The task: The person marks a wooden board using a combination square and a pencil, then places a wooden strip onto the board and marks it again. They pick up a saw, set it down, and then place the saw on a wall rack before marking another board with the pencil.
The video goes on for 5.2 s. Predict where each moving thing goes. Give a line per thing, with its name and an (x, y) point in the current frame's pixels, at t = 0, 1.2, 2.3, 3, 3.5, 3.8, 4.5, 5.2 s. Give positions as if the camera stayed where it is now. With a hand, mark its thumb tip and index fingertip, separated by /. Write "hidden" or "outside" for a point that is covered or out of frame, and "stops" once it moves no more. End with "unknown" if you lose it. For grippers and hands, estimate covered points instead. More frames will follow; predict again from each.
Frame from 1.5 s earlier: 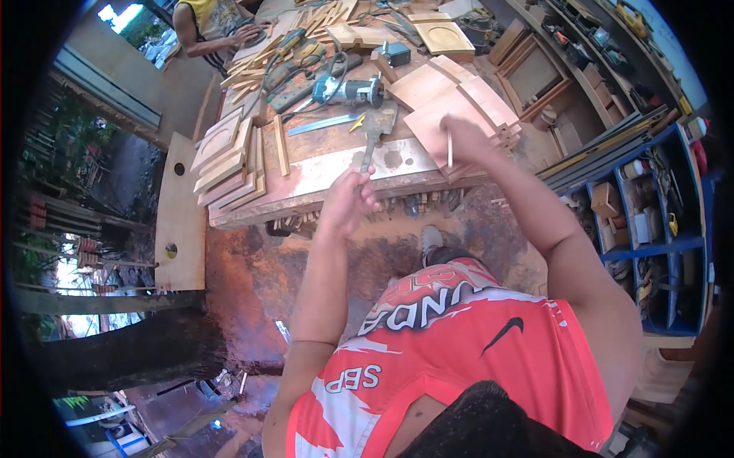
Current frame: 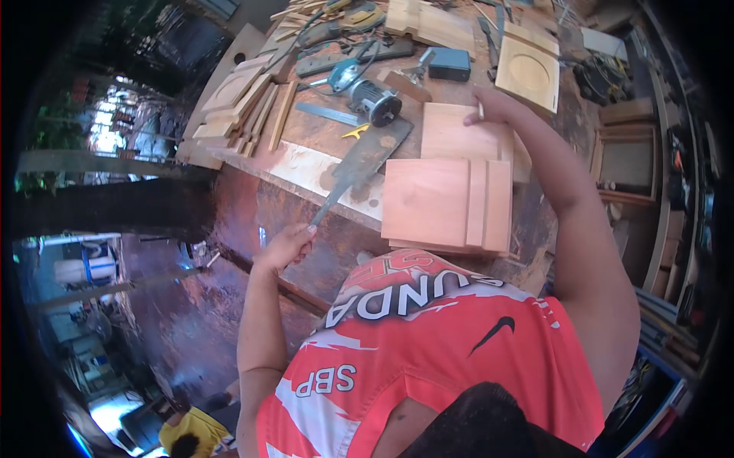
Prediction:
Japanese pull saw: (360, 163) (284, 155) (478, 60) (413, 71) (406, 106) (408, 104) (417, 98) (465, 87)
pencil: (479, 110) (453, 85) (520, 161) (521, 207) (520, 196) (575, 175) (550, 145) (541, 247)
stack of grooved pinkish boards: (447, 204) (447, 204) (447, 204) (447, 204) (449, 202) (449, 204) (455, 205) (482, 182)
stack of grooved pale boards: (470, 135) (470, 135) (486, 133) (497, 122) stops
slim dark metal hand tool: hidden hidden hidden (512, 191) (514, 182) (525, 147) hidden hidden
left hand: (314, 225)/(311, 239) (276, 256)/(282, 269) (442, 118)/(426, 131) (392, 147)/(389, 147) (391, 193)/(393, 203) (392, 195)/(394, 204) (404, 185)/(406, 191) (429, 157)/(426, 158)
right hand: (468, 122)/(474, 96) (441, 71)/(448, 45) (525, 160)/(530, 152) (514, 206)/(522, 191) (518, 192)/(523, 184) (562, 154)/(573, 158) (542, 122)/(548, 118) (548, 214)/(540, 210)

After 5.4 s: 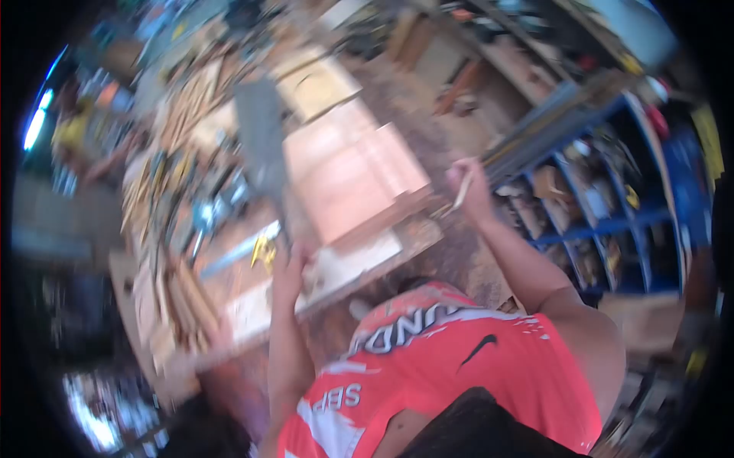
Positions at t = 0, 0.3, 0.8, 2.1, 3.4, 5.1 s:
Japanese pull saw: (266, 155) (351, 96) (513, 70) outside hidden hidden
pencil: (462, 190) (439, 257) (574, 168) outside hidden hidden
left hand: (300, 239)/(306, 244) (378, 214)/(389, 241) (544, 143)/(542, 139) (379, 65)/(379, 72) outside/(377, 2) unknown
right hand: (447, 170)/(452, 163) (421, 238)/(422, 237) (566, 149)/(558, 154) outside unknown

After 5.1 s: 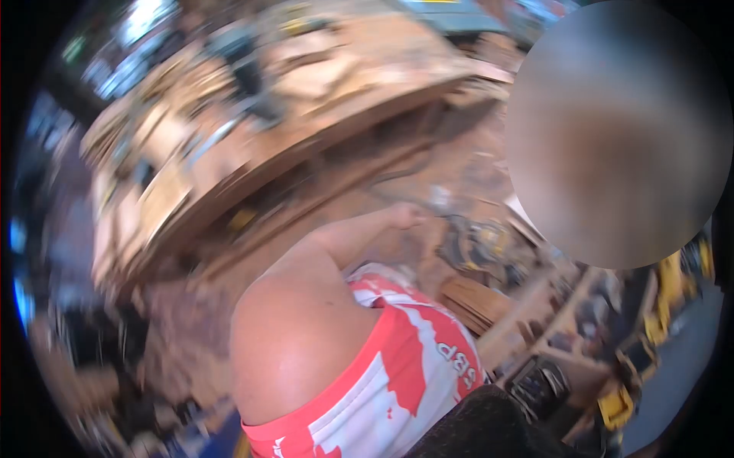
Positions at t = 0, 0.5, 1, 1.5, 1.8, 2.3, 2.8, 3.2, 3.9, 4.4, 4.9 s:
pencil: hidden (324, 289) (152, 278) (142, 327) (129, 341) (76, 275) (82, 223) (88, 184) (109, 203) (98, 220) (87, 238)
yellow combination square: hidden (110, 190) (110, 190) (110, 190) (110, 190) (110, 190) (110, 190) (110, 190) (115, 187) (110, 193) (89, 230)
grooved board with circular recess: hidden hidden hidden hidden hidden (104, 121) (104, 121) (104, 121) (111, 111) (80, 110) (85, 181)

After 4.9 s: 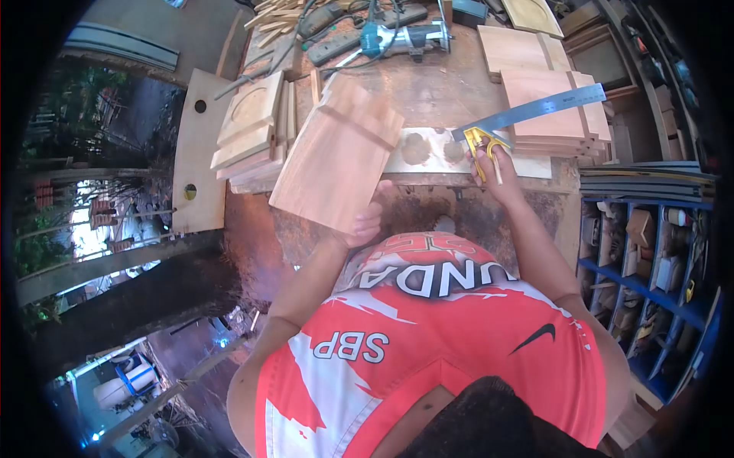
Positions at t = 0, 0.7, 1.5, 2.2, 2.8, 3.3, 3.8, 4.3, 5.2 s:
pencil: (497, 166) (462, 98) (333, 218) (432, 165) (425, 133) (462, 91) (414, 178) (401, 170) (419, 140)
yellow combination square: (505, 126) (433, 84) (445, 86) (445, 86) (445, 86) (432, 83) (372, 170) (339, 176) (348, 171)
grooved board with circular recess: (337, 156) (252, 211) (233, 207) (374, 160) (403, 155) (408, 149) (397, 151) stops
left hand: (350, 179)/(389, 182) (264, 224)/(306, 213) (245, 217)/(289, 209) (391, 187)/(412, 199) (360, 194)/(357, 177) (376, 192)/(366, 164) (371, 178)/(359, 149) (349, 168)/(347, 153) (356, 163)/(353, 148)
right hand: (478, 147)/(472, 141) (454, 97)/(462, 81) (320, 194)/(322, 177) (414, 152)/(427, 137) (414, 127)/(423, 108) (461, 90)/(471, 80) (404, 171)/(413, 152) (389, 151)/(396, 134) (390, 133)/(387, 135)

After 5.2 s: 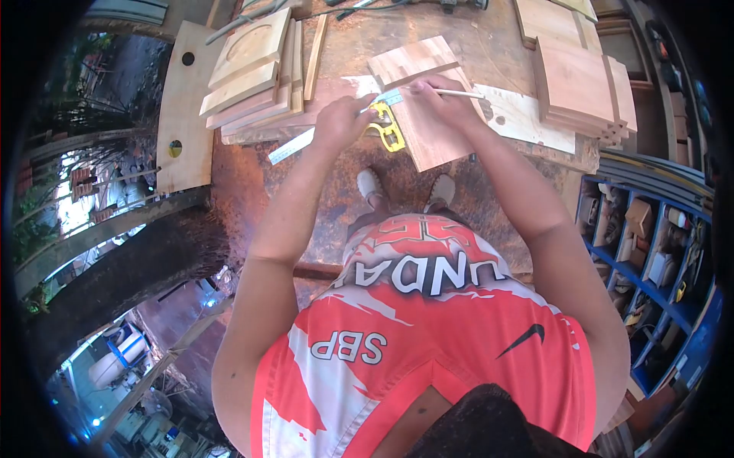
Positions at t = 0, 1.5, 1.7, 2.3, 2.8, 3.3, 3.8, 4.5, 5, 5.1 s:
pencil: (451, 93) (441, 98) (440, 97) (441, 97) (440, 100) (453, 89) (471, 141) (455, 113) (462, 97) (457, 97)
yellow combination square: (365, 119) (367, 118) (366, 116) (366, 117) (366, 118) (365, 119) (382, 168) (374, 140) stops
grooved board with circular recess: (427, 103) (427, 103) (427, 103) (427, 103) (427, 103) (427, 103) (428, 101) (419, 74) stops
left hand: (374, 111)/(371, 94) (373, 109)/(371, 92) (374, 108)/(372, 93) (374, 108)/(373, 93) (375, 109)/(372, 93) (373, 115)/(373, 100) (391, 160)/(392, 140) (382, 132)/(382, 113) stops
right hand: (419, 81)/(413, 82) (413, 92)/(413, 88) (413, 92)/(413, 88) (415, 92)/(416, 90) (414, 93)/(413, 90) (421, 84)/(421, 84) (447, 138)/(444, 112) (439, 125)/(438, 95) (432, 95)/(424, 95) (427, 99)/(423, 101)

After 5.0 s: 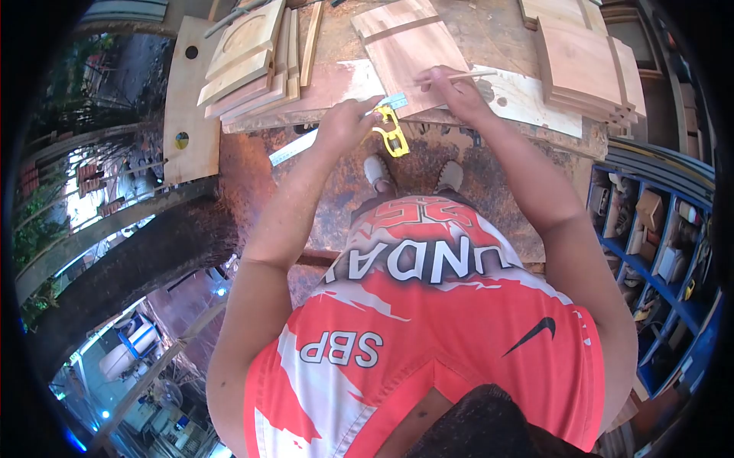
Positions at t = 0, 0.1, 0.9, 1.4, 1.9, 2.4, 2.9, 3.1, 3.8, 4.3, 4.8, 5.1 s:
pencil: (459, 77) (454, 77) (444, 76) (446, 122) (503, 68) (412, 116) (431, 163) (437, 167) (444, 138) stops
yellow combination square: (367, 124) (368, 124) (368, 124) (421, 43) (488, 24) (490, 40) stops
narrow wooden strip: (311, 44) (311, 44) (311, 44) (311, 44) (317, 30) (373, 142) (383, 117) (393, 106) (389, 85) stops
left hand: (377, 114)/(378, 96) (377, 114)/(379, 97) (378, 114)/(377, 100) (401, 32)/(415, 22) (315, 38)/(312, 23) (378, 109)/(398, 100) (378, 105)/(378, 107) (388, 88)/(377, 83) (390, 81)/(372, 45) stops
right hand: (427, 75)/(420, 75) (422, 79)/(419, 82) (415, 80)/(417, 85) (430, 95)/(430, 85) (501, 63)/(510, 46) (404, 132)/(390, 95) (404, 152)/(403, 142) (413, 152)/(413, 144) (412, 127)/(407, 127) stops

